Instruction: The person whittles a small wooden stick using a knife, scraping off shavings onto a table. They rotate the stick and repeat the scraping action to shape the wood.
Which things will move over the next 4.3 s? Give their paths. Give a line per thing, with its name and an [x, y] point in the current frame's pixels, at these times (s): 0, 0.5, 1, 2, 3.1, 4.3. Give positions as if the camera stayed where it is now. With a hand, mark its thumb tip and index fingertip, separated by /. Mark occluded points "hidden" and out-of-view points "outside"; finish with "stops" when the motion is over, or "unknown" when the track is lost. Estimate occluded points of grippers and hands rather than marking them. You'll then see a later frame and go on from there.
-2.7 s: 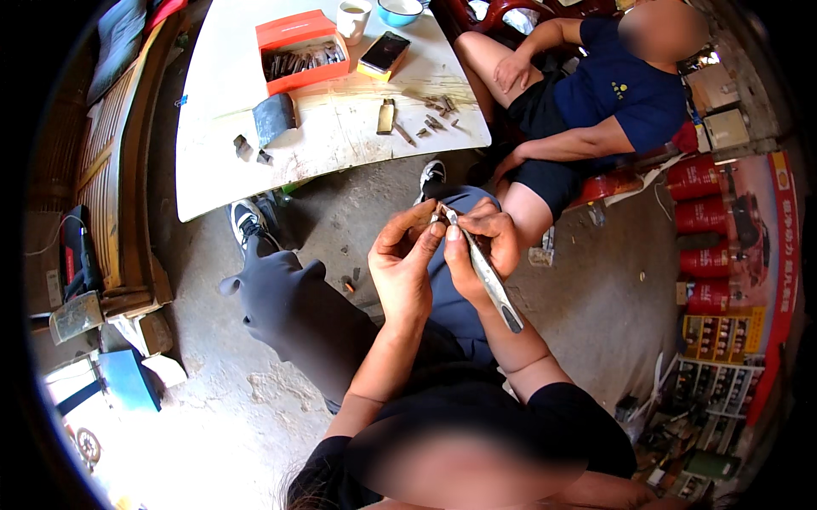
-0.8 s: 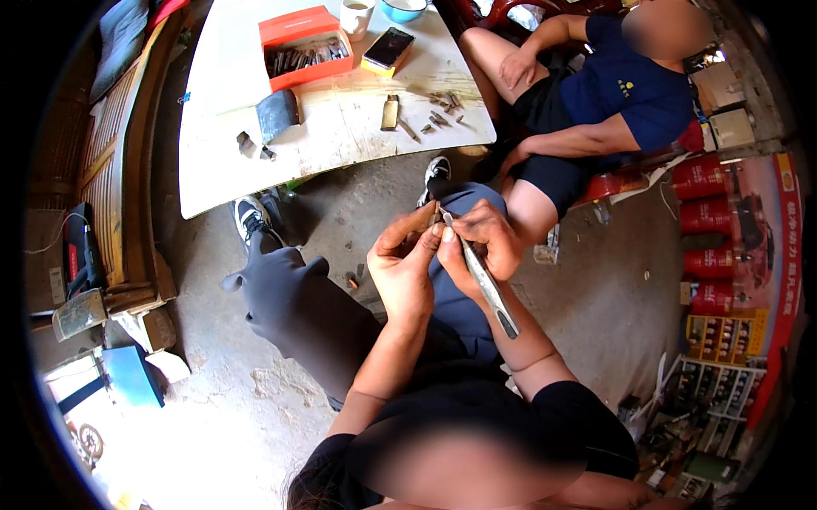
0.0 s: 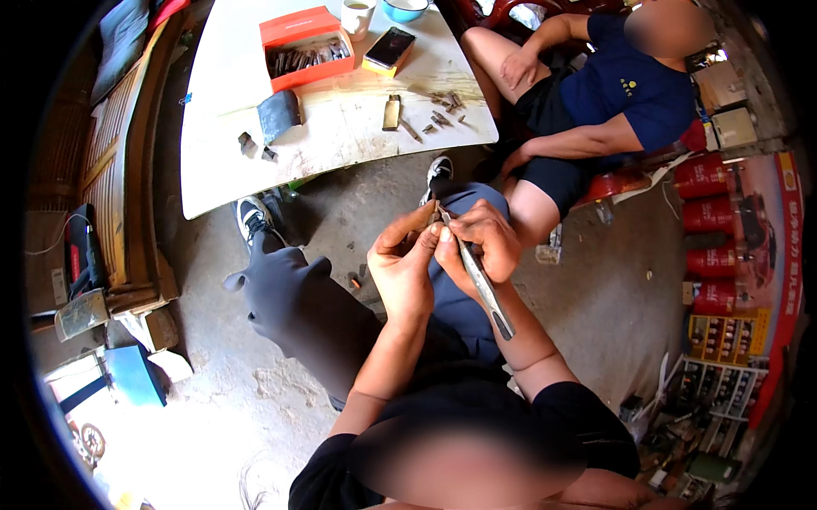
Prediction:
silver utility knife: [477, 277] [485, 277] [487, 279] [489, 277] [455, 196] [413, 165]
small brown wooden stick: [437, 214] [440, 215] [442, 219] [436, 219] [385, 196] [380, 170]
left hand: [440, 229]/[429, 208] [440, 229]/[431, 208] [442, 233]/[433, 211] [434, 231]/[423, 208] [387, 200]/[384, 194] [379, 172]/[377, 174]
right hand: [446, 229]/[461, 229] [448, 229]/[462, 230] [450, 232]/[465, 232] [449, 231]/[463, 227] [424, 182]/[428, 182] [396, 166]/[400, 165]

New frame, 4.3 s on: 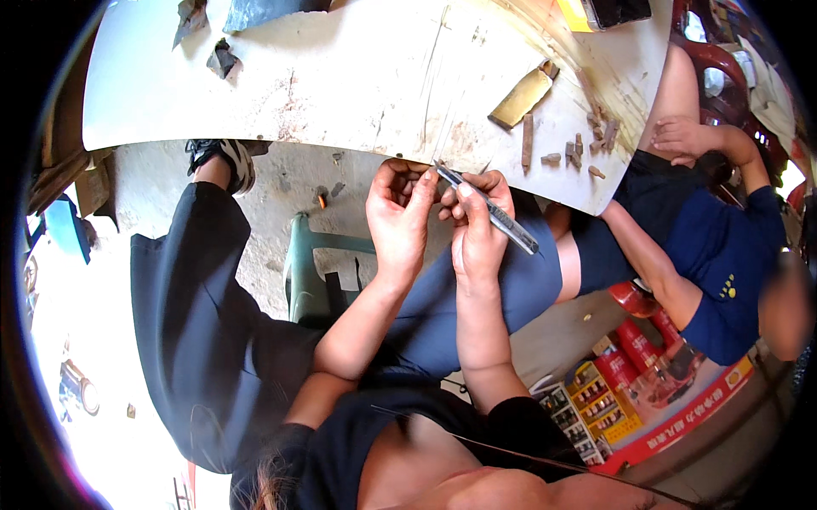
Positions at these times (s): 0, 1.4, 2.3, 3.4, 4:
silver utility knife: [490, 209] [493, 211] [495, 209] [518, 217] [494, 197]
left hand: [431, 173]/[424, 171] [431, 176]/[423, 176] [431, 177]/[424, 175] [439, 182]/[424, 172] [429, 191]/[435, 169]
right hand: [464, 186]/[471, 185] [473, 186]/[477, 190] [472, 181]/[475, 186] [504, 199]/[507, 177] [526, 208]/[542, 162]

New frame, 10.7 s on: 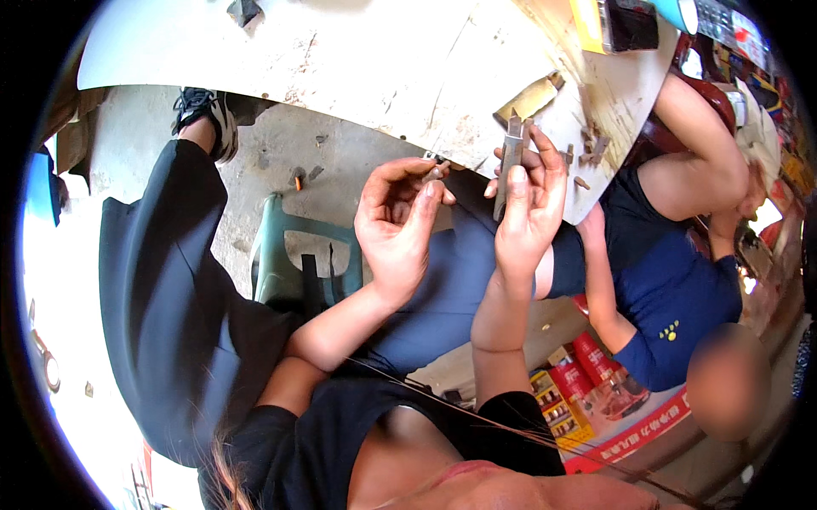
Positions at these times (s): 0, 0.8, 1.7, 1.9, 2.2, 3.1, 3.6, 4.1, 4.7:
silver utility knife: [509, 166] [570, 195] [563, 256] [503, 258] [489, 239] [476, 223] stops
small brown wooden stick: [437, 172] [448, 183] [415, 165] [395, 146] [392, 134] [394, 131] stops
left hand: [433, 184]/[425, 161] [423, 187]/[449, 169] [379, 127]/[444, 144] [363, 112]/[416, 126] [361, 109]/[406, 116] [374, 108]/[403, 113] stops
right hand: [516, 167]/[531, 133] [592, 196]/[616, 150] [497, 241]/[517, 190] [451, 208]/[476, 177] [444, 197]/[475, 177] [421, 168]/[440, 165] [418, 174]/[436, 171] [419, 172]/[436, 167] [422, 168]/[438, 165]

